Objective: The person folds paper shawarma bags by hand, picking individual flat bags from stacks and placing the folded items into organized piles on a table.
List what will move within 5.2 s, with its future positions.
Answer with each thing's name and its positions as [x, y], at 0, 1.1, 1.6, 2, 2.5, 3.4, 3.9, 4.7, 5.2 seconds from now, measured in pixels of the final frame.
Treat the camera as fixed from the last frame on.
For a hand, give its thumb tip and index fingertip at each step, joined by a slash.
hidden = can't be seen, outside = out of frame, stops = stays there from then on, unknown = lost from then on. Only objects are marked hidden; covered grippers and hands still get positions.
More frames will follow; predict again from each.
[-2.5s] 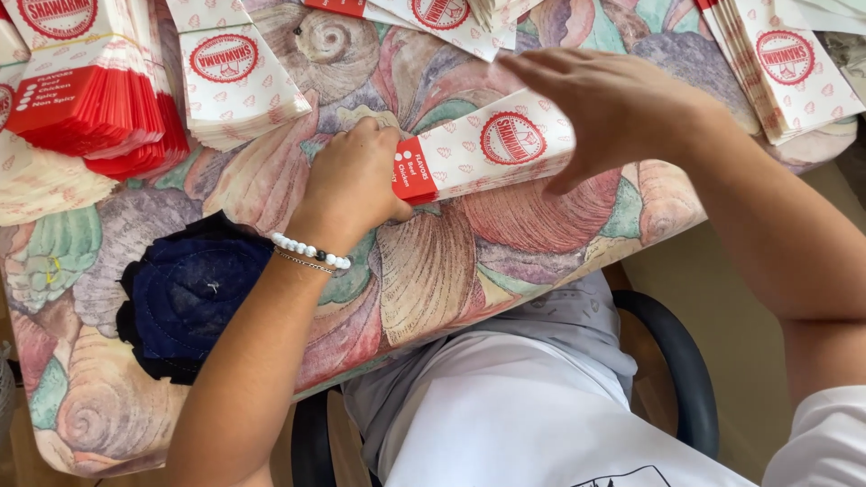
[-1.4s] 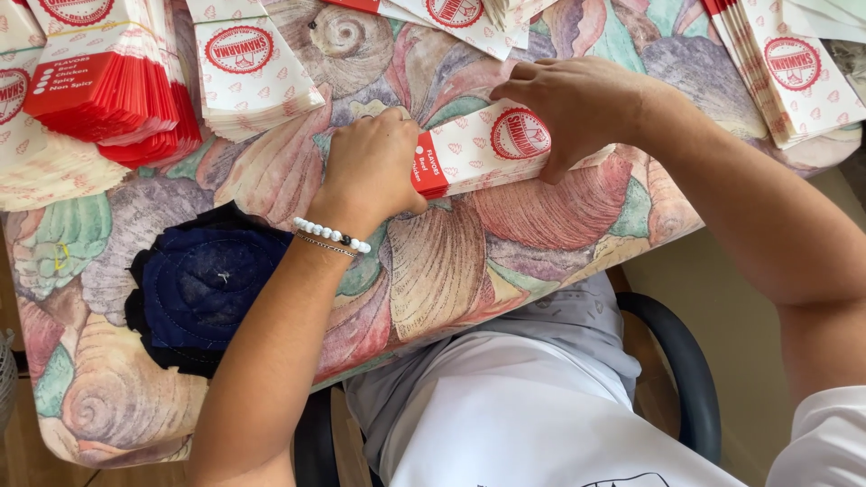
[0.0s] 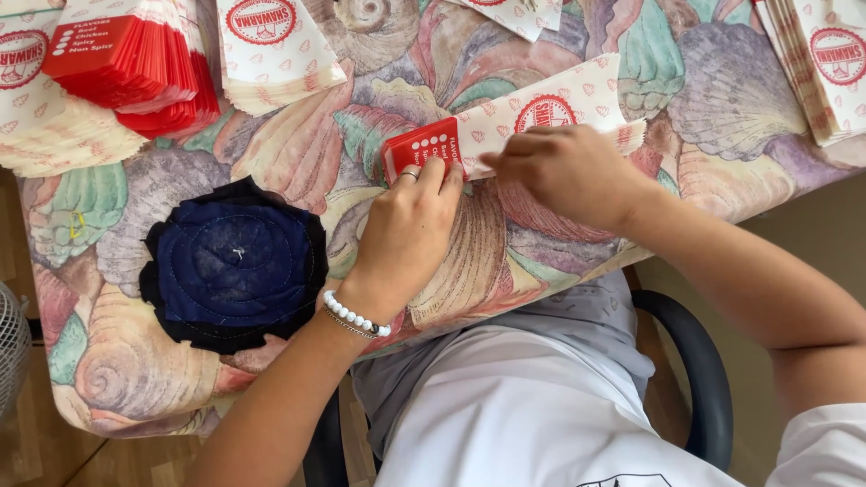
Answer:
left hand: [441, 195]/[457, 170] [425, 151]/[452, 120] [442, 147]/[468, 125] [452, 152]/[472, 123] [462, 165]/[480, 125] [444, 173]/[494, 137] [465, 167]/[458, 118] [445, 192]/[425, 121] [445, 205]/[432, 136]
right hand: [500, 171]/[494, 174] [538, 154]/[494, 103] [520, 166]/[477, 109] [518, 166]/[478, 109] [519, 167]/[480, 106] [565, 165]/[525, 87] [586, 165]/[548, 75] [593, 165]/[551, 81] [606, 159]/[555, 39]

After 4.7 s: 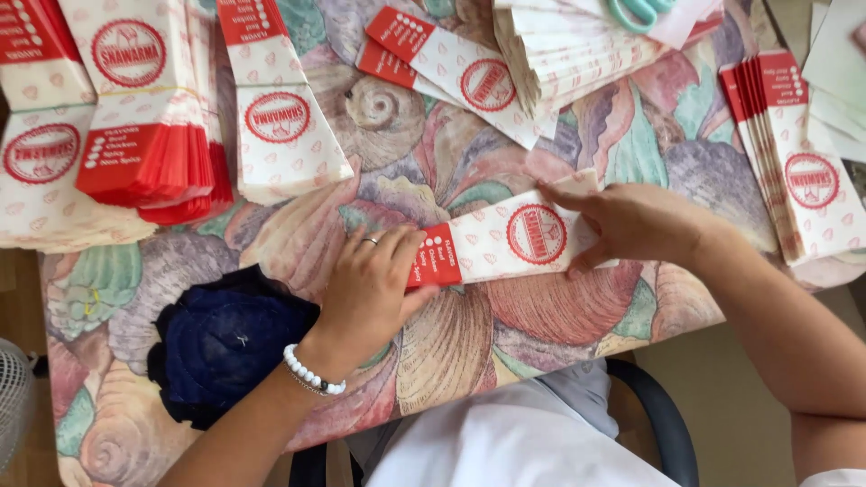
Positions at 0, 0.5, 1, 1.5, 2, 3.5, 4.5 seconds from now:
stack of folded shawarma bags: [503, 241] [506, 240] [493, 242] [471, 244] [444, 256] [270, 421] [273, 170]
rubber-banded bundle of shawarma bags: [276, 106] [276, 106] [276, 106] [276, 106] [276, 106] [283, 98] [98, 31]
left hand: [437, 291]/[423, 228] [437, 299]/[429, 239] [446, 300]/[438, 221] [417, 286]/[436, 210] [327, 282]/[359, 159] outside/[191, 423] [322, 184]/[237, 146]
right hand: [575, 275]/[542, 188] [586, 277]/[548, 158] [502, 292]/[467, 204] [485, 291]/[448, 196] [482, 304]/[415, 247] [329, 119]/[353, 127] [351, 192]/[334, 122]

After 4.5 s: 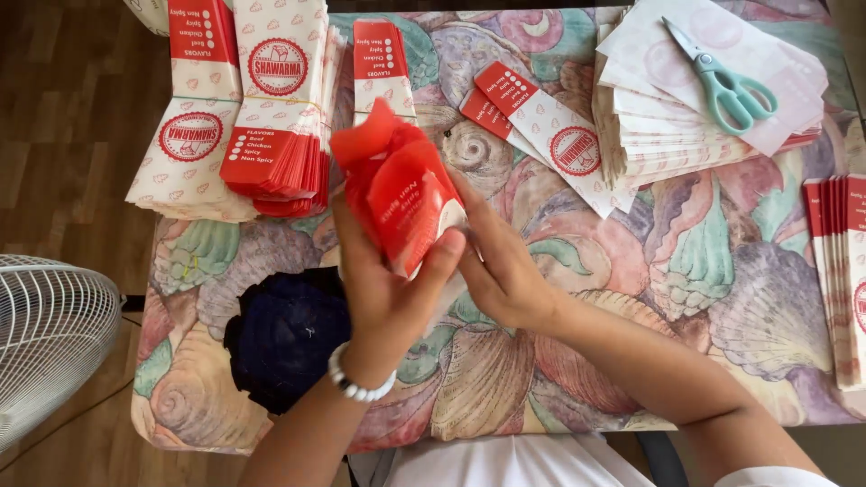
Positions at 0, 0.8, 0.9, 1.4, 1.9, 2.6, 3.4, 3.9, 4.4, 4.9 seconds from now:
stack of folded shawarma bags: [403, 210] [457, 231] [475, 238] [489, 271] [491, 218] [482, 201] [441, 168] [413, 152] [398, 123] hidden
rubber-banded bundle of shawarma bags: [383, 92] [383, 92] [383, 92] [383, 92] [383, 92] [378, 124] [382, 129] [377, 123] [387, 112] [404, 120]
left hand: [451, 236]/[384, 188] [461, 253]/[437, 245] [474, 256]/[448, 240] [495, 280]/[454, 261] [474, 224]/[457, 216] [373, 99]/[376, 111] [382, 91]/[384, 101] [388, 107]/[396, 109] [397, 102]/[397, 108] [396, 123]/[396, 125]
right hand: [457, 238]/[455, 176] [488, 255]/[482, 200] [495, 256]/[490, 201] [502, 288]/[503, 260] [517, 231]/[501, 197] [499, 195]/[480, 176] [457, 168]/[462, 155] [412, 143]/[431, 70] [415, 103]/[440, 55] [407, 106]/[412, 102]

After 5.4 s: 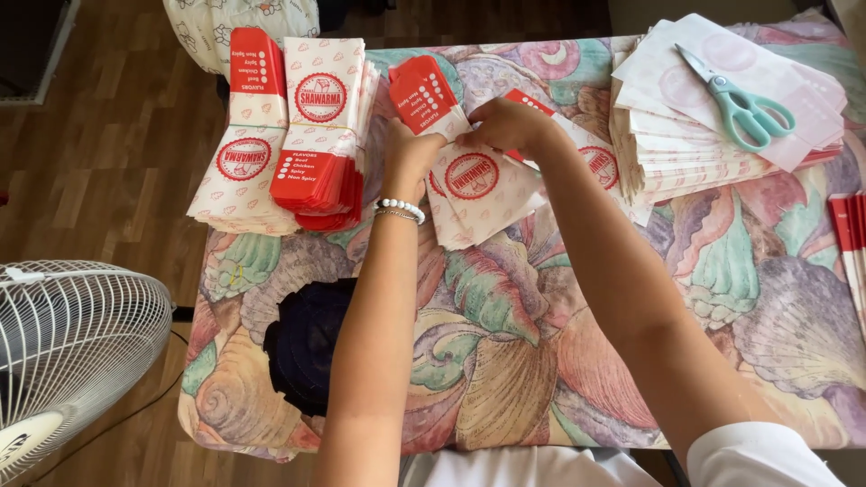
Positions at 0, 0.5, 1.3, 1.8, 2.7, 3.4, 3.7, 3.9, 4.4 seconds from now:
rubber-banded bundle of shawarma bags: [456, 149] [461, 129] [457, 145] [483, 169] [492, 195] [464, 206] [466, 222] [507, 225] [524, 230]
left hand: [457, 143]/[422, 123] [482, 153]/[419, 80] [475, 182]/[445, 150] [482, 189]/[461, 167] [485, 196]/[462, 185] [438, 180]/[407, 161] [426, 221]/[396, 195] [434, 238]/[421, 206] [414, 209]/[428, 184]
right hand: [447, 148]/[459, 130] [475, 152]/[492, 83] [460, 205]/[493, 135] [496, 194]/[497, 148] [490, 185]/[471, 149] [518, 229]/[488, 208] [584, 259]/[590, 159] [586, 266]/[584, 233] [608, 259]/[615, 210]

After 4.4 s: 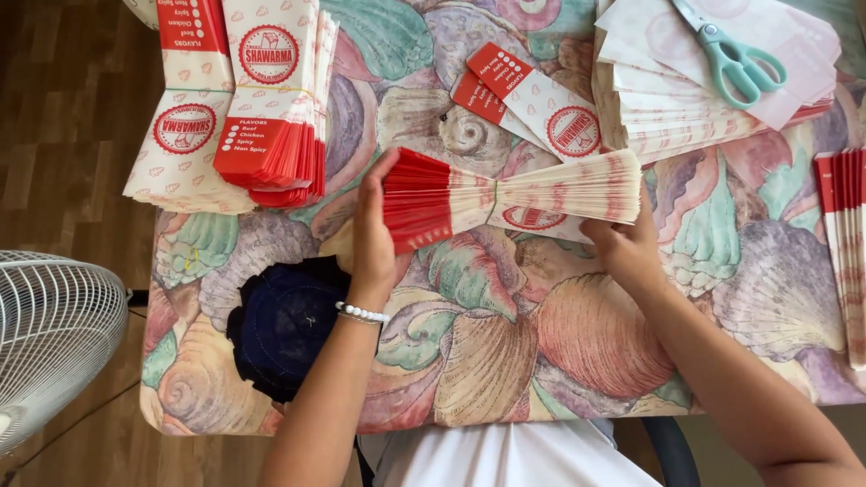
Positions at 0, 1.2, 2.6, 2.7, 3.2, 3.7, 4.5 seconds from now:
rubber-banded bundle of shawarma bags: [501, 199] [418, 153] [240, 77] stops
loose stack of shawarma bags: [844, 250] [844, 250] [844, 250] [844, 250] outside outside outside
left hand: [375, 180]/[393, 152] [299, 161]/[310, 112] unknown
right hand: [588, 228]/[595, 175] [524, 147]/[519, 112] [761, 180]/[822, 151] [809, 212]/outside [801, 264]/[845, 246] [836, 281]/outside [843, 298]/outside

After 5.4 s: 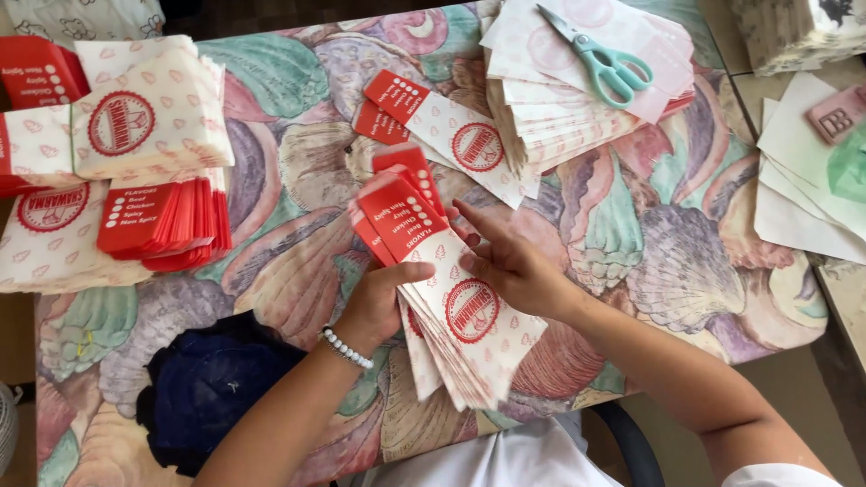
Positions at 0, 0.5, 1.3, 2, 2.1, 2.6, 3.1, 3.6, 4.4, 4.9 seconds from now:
loose stack of shawarma bags: [444, 277] [524, 240] [743, 231] stops
paper shawarma bag: hidden hidden [800, 219] [508, 298] [507, 293] [503, 294] [504, 326] [497, 327] [495, 303] [479, 315]
partly unfolded shawarma bags: hidden hidden hidden hidden hidden hidden [529, 289] [538, 282] [666, 282] [547, 305]
left hand: [443, 257]/[440, 214] [437, 244]/[437, 200] [443, 266]/[450, 249] [455, 303]/[461, 294] [449, 299]/[454, 293] [449, 310]/[452, 305] [443, 290]/[443, 276] [432, 286]/[431, 267] [421, 308]/[427, 301] [427, 336]/[414, 325]
right hand: [458, 264]/[445, 198] [548, 259]/[547, 205] [824, 214]/[821, 214] [515, 307]/[506, 243] [520, 334]/[518, 254] [543, 315]/[540, 320] [572, 290]/[613, 203] [602, 261]/[613, 251] [753, 279]/[743, 273] [630, 282]/[605, 288]

